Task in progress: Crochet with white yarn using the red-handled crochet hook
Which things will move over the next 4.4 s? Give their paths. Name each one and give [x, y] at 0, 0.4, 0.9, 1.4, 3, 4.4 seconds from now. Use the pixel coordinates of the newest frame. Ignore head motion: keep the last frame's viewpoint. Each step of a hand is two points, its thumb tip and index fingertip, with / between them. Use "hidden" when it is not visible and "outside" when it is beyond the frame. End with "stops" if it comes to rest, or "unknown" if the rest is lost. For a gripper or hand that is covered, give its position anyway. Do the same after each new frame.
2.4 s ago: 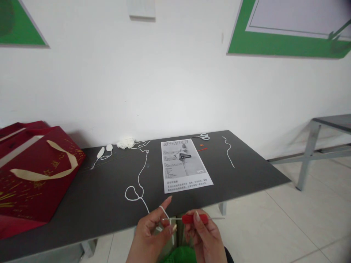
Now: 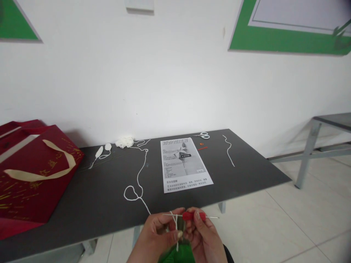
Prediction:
red-handled crochet hook: [190, 216] [188, 219] [187, 223] [186, 219] [189, 238] [190, 224]
white working yarn with crocheted chain: [176, 220] [174, 222] [172, 230] [175, 223] [169, 227] [167, 231]
left hand: [184, 231]/[181, 227] [181, 230]/[177, 197] [175, 229]/[178, 206] [181, 237]/[180, 210] [174, 233]/[176, 205] [172, 240]/[174, 210]
right hand: [194, 212]/[189, 211] [192, 214]/[187, 214] [191, 215]/[189, 217] [190, 215]/[186, 214] [192, 239]/[185, 232] [195, 217]/[192, 217]

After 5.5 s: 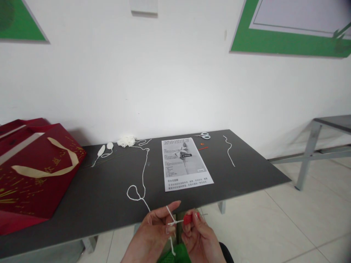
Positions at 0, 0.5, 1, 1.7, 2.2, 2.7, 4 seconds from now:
red-handled crochet hook: [188, 218] [187, 217] [188, 218] [192, 223] [195, 227] [200, 227] [192, 216]
white working yarn with crocheted chain: [174, 223] [174, 220] [173, 222] [173, 215] [171, 224] [167, 229] [177, 220]
left hand: [178, 226]/[179, 203] [180, 233]/[180, 204] [182, 232]/[179, 200] [178, 219]/[172, 197] [175, 236]/[180, 208] [169, 234]/[177, 214] [185, 232]/[181, 239]

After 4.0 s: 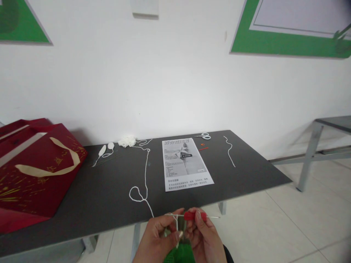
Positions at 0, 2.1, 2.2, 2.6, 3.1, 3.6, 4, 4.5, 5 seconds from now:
red-handled crochet hook: [191, 216] hidden hidden [199, 225] [201, 226] [203, 229] [198, 221] [193, 216] [191, 216]
white working yarn with crocheted chain: [177, 220] [171, 221] [172, 220] [170, 225] [168, 230] [169, 236] [172, 231] [179, 220] [177, 221]
left hand: [185, 232]/[180, 239] [179, 225]/[177, 205] [178, 230]/[176, 208] [174, 242]/[178, 217] [171, 241]/[179, 225] [165, 254]/[181, 230] [175, 239]/[173, 230] [186, 234]/[181, 236] [186, 236]/[179, 237]

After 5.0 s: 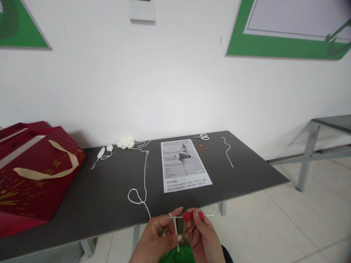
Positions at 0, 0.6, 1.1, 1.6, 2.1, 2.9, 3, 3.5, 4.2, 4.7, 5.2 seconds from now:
red-handled crochet hook: [189, 216] [188, 217] [187, 220] [187, 220] [180, 229] [198, 226] [199, 226] [201, 227] [199, 222] [191, 217] [191, 217]
white working yarn with crocheted chain: [175, 221] [173, 222] [168, 220] [170, 223] [171, 216] [167, 224] [168, 226] [168, 231] [172, 230] [176, 221] [175, 221]
left hand: [184, 236]/[176, 237] [182, 233]/[179, 228] [178, 222]/[181, 218] [177, 225]/[173, 204] [177, 218]/[171, 199] [172, 233]/[177, 213] [173, 234]/[177, 216] [168, 237]/[180, 224] [172, 237]/[178, 221] [186, 235]/[184, 233] [185, 233]/[182, 203]
right hand: [193, 211]/[189, 211] [193, 213]/[188, 213] [191, 214]/[186, 215] [192, 214]/[186, 215] [183, 243]/[179, 232] [204, 226]/[197, 223] [206, 225]/[199, 223] [207, 224]/[201, 226] [204, 217]/[200, 220] [196, 213]/[190, 213] [196, 212]/[190, 212]

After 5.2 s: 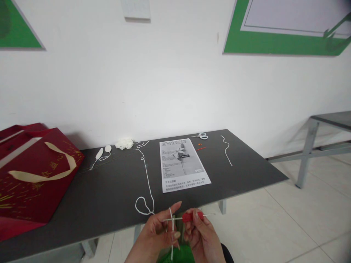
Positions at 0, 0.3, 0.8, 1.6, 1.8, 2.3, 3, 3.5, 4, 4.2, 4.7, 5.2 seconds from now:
red-handled crochet hook: [189, 217] [188, 217] [187, 220] [189, 220] [189, 221] [187, 221] [188, 220] [187, 222] [188, 237] [191, 231] [195, 229] [190, 228]
white working yarn with crocheted chain: [173, 221] [172, 221] [174, 224] [170, 226] [171, 227] [172, 225] [170, 225] [169, 226] [165, 228] [164, 229] [163, 232] [164, 234]
left hand: [182, 233]/[180, 203] [182, 233]/[179, 204] [173, 241]/[178, 223] [167, 237]/[169, 210] [175, 235]/[178, 207] [177, 227]/[168, 189] [175, 230]/[167, 192] [175, 230]/[165, 191] [169, 236]/[175, 204] [166, 239]/[174, 205] [163, 230]/[176, 208] [168, 224]/[180, 209]
right hand: [194, 212]/[189, 212] [193, 212]/[188, 213] [192, 212]/[187, 214] [194, 213]/[189, 217] [193, 213]/[189, 217] [193, 213]/[187, 216] [192, 214]/[187, 215] [191, 214]/[186, 215] [189, 239]/[182, 233] [196, 232]/[189, 228] [203, 224]/[196, 226] [195, 220]/[192, 222]

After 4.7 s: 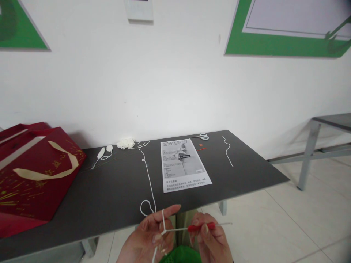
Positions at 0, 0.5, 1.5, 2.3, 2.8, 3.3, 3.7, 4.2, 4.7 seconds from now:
red-handled crochet hook: [196, 228] [191, 227] [187, 222] [193, 228] [197, 232] [197, 232] [193, 227] [188, 222] [188, 222]
white working yarn with crocheted chain: [165, 231] [165, 233] [169, 227] [170, 225] [163, 234] [164, 240] [168, 239] [173, 227] [173, 228]
left hand: [165, 229]/[177, 207] [169, 223]/[181, 208] [175, 237]/[172, 194] [173, 238]/[175, 206] [163, 249]/[178, 212] [157, 252]/[180, 216] [167, 247]/[180, 214] [179, 241]/[177, 203] [179, 240]/[175, 201]
right hand: [204, 224]/[197, 226] [196, 220]/[193, 222] [192, 216]/[187, 218] unknown

